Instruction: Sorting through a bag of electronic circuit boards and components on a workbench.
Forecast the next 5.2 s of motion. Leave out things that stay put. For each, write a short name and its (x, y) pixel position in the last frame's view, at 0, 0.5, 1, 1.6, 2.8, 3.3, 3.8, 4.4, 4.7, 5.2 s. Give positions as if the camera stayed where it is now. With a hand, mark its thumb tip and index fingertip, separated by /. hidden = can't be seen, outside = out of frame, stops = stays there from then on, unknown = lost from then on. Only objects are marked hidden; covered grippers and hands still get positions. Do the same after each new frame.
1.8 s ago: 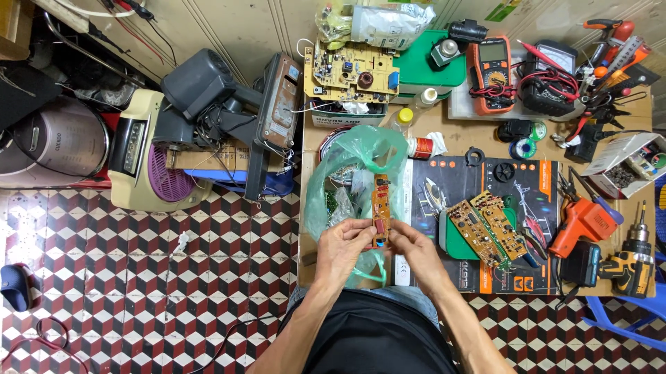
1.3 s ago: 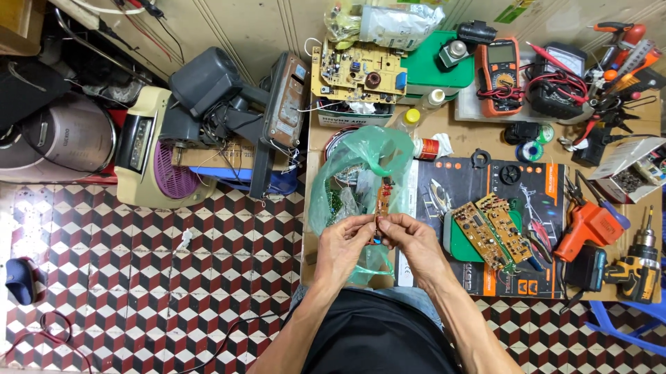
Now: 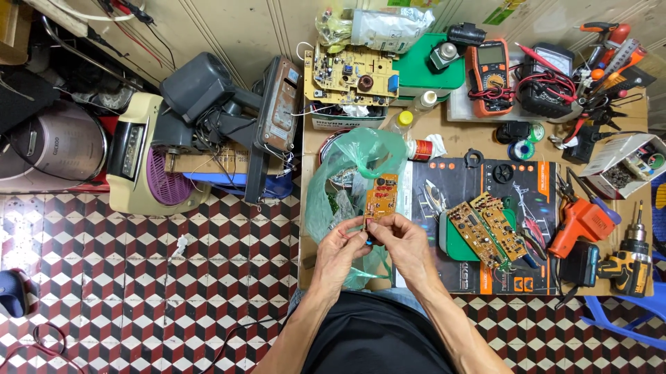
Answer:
short brown circuit board with green back and white wire: (380, 206) (386, 214) (393, 220) (393, 220) (393, 215) (391, 222) (389, 223) (387, 220) (392, 217) hidden
left hand: (363, 235)/(366, 220) (362, 234)/(366, 222) (369, 238)/(374, 229) (365, 235)/(373, 226) (384, 258)/(350, 211) (385, 251)/(367, 205) (382, 249)/(379, 222) (381, 250)/(378, 226) (371, 250)/(349, 215) (304, 210)/(284, 186)
right hand: (373, 227)/(373, 230) (419, 213)/(415, 207) (411, 214)/(407, 205) (410, 213)/(406, 205) (432, 212)/(416, 191) (422, 215)/(403, 195) (420, 217)/(401, 197) (391, 224)/(399, 198) (402, 216)/(408, 198) (392, 197)/(397, 188)

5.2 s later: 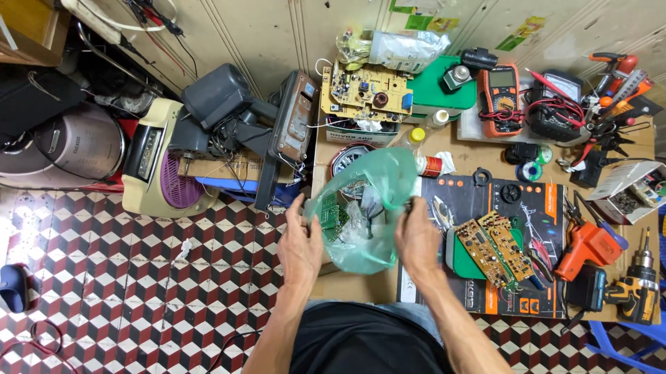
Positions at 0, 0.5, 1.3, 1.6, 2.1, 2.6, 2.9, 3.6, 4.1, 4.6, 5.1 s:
green plastic bag: (362, 210) (364, 212) (365, 211) (373, 210) (367, 211) (379, 217) (370, 218) (363, 217) (358, 213) (361, 223) (364, 221)
short brown circuit board with green back and white wire: hidden hidden (406, 207) (387, 214) (355, 227) (386, 254) (390, 255) hidden hidden (383, 238) (401, 236)
narrow brown circuit board with clear plastic wrap: hidden hidden hidden hidden hidden hidden hidden (320, 216) (328, 223) (339, 228) (356, 203)
left hand: (316, 221)/(299, 197) (319, 226)/(305, 204) (317, 227)/(302, 201) (321, 232)/(308, 205) (320, 231)/(307, 203) (359, 244)/(363, 229) (349, 239)/(346, 229) (323, 208)/(329, 206) (317, 220)/(316, 211) (323, 223)/(326, 212) (336, 204)/(333, 193)
right hand: (403, 214)/(408, 205) (384, 226)/(382, 220) (397, 222)/(405, 222) (382, 229)/(385, 218) (371, 245)/(375, 224) (393, 272)/(397, 243) (396, 265)/(405, 241) (387, 253)/(386, 224) (381, 210)/(393, 188) (361, 274)/(365, 274) (361, 262)/(355, 253)

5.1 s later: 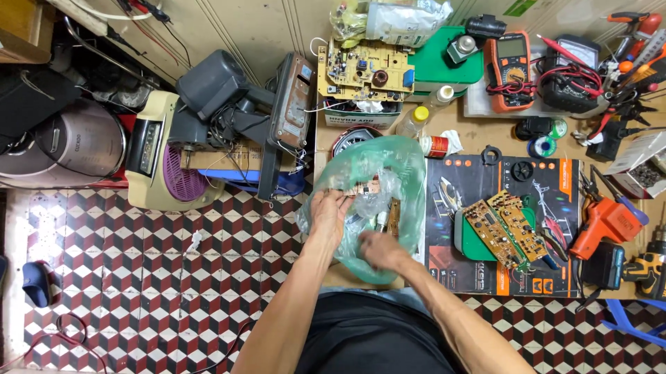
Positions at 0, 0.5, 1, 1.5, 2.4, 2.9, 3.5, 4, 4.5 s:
long brown circuit board with green back and red wires: (494, 235) (494, 235) (494, 235) (494, 235) (494, 235) (493, 230) (473, 234) (573, 205) (643, 220)
narrow brown circuit board with clear plastic wrap: (360, 190) (394, 182) (388, 198) hidden hidden hidden hidden hidden hidden
left hand: (340, 192)/(336, 181) (378, 189)/(373, 176) (364, 234)/(354, 215) (350, 212)/(347, 209) (475, 241)/(457, 235) (482, 235)/(474, 239) (457, 242)/(444, 236) (544, 214)/(521, 204) (604, 227)/(587, 214)
right hand: (368, 249)/(362, 240) (384, 263)/(362, 236) (397, 258)/(390, 239) (407, 258)/(401, 235) (537, 247)/(541, 242) (529, 243)/(532, 244) (579, 219)/(567, 217) (591, 206)/(566, 210) (632, 197)/(608, 188)

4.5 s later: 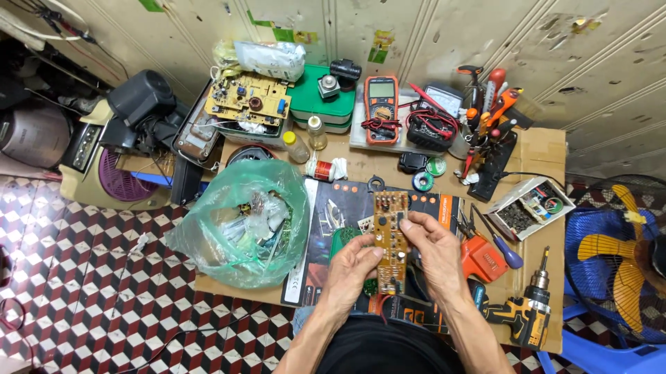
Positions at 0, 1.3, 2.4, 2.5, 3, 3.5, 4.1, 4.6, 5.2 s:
long brown circuit board with green back and red wires: (391, 242) (386, 260) (381, 257) (381, 255) (381, 251) (381, 251) (368, 247) (368, 250) (368, 252)
left hand: (378, 249)/(381, 239) (365, 218)/(367, 216) (381, 233)/(373, 212) (382, 236)/(375, 213) (382, 237)/(376, 211) (375, 226)/(364, 207) (356, 217)/(386, 215) (355, 218)/(387, 221) (354, 219)/(386, 224)
right hand: (405, 225)/(400, 217) (395, 240)/(390, 234) (396, 241)/(390, 233) (397, 241)/(392, 233) (397, 240)/(390, 232) (396, 239)/(394, 233) (389, 246)/(401, 225) (383, 251)/(394, 230) (380, 253)/(391, 232)

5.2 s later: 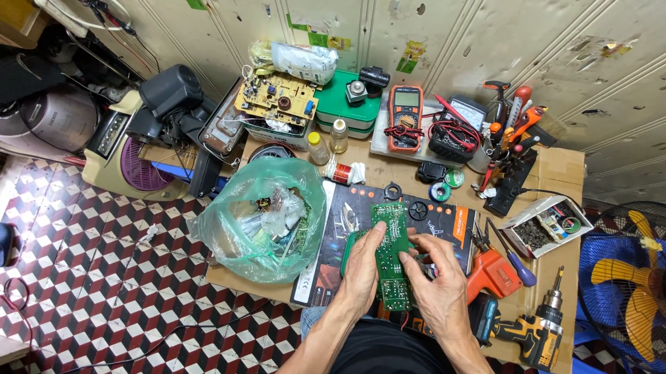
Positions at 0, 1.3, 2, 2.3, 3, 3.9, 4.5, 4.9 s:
long brown circuit board with green back and red wires: (392, 257) (388, 257) (377, 245) (373, 240) (387, 226) (382, 216) (365, 230) (365, 228)
left hand: (378, 223)/(409, 231) (370, 226)/(400, 230) (351, 217)/(384, 217) (346, 213)/(371, 205) (385, 241)/(394, 236) (384, 239)/(387, 224) (379, 233)/(373, 212) (376, 233)/(380, 216)
right hand: (402, 259)/(413, 239) (409, 257)/(411, 243) (431, 256)/(420, 249) (409, 269)/(410, 252) (398, 273)/(419, 240) (403, 271)/(422, 242) (403, 269)/(420, 246) (407, 266)/(421, 249)

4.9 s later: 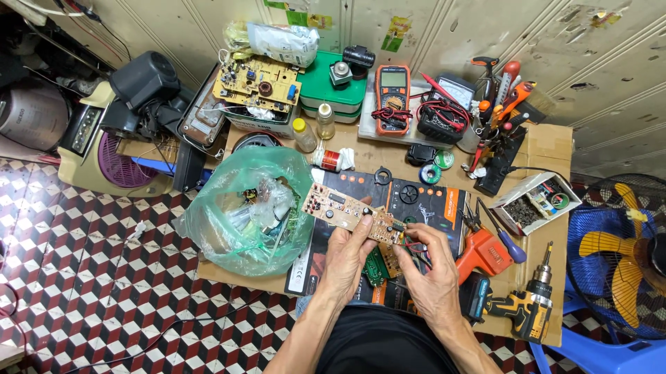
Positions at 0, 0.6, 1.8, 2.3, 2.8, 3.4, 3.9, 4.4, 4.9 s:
long brown circuit board with green back and red wires: (354, 214) (357, 214) (359, 214) (359, 207) (361, 204) (364, 209) (378, 216) (381, 219) (380, 213)
left hand: (365, 219)/(369, 201) (370, 225)/(371, 210) (368, 234)/(371, 219) (368, 231)/(373, 213) (367, 227)/(369, 206) (370, 230)/(371, 212) (378, 237)/(383, 220) (383, 241)/(389, 227) (381, 235)/(385, 215)
right hand: (397, 251)/(410, 233) (397, 250)/(411, 231) (398, 251)/(410, 234) (396, 252)/(409, 235) (395, 254)/(407, 235) (395, 253)/(404, 239) (394, 237)/(397, 216) (396, 240)/(402, 226) (405, 240)/(406, 225)

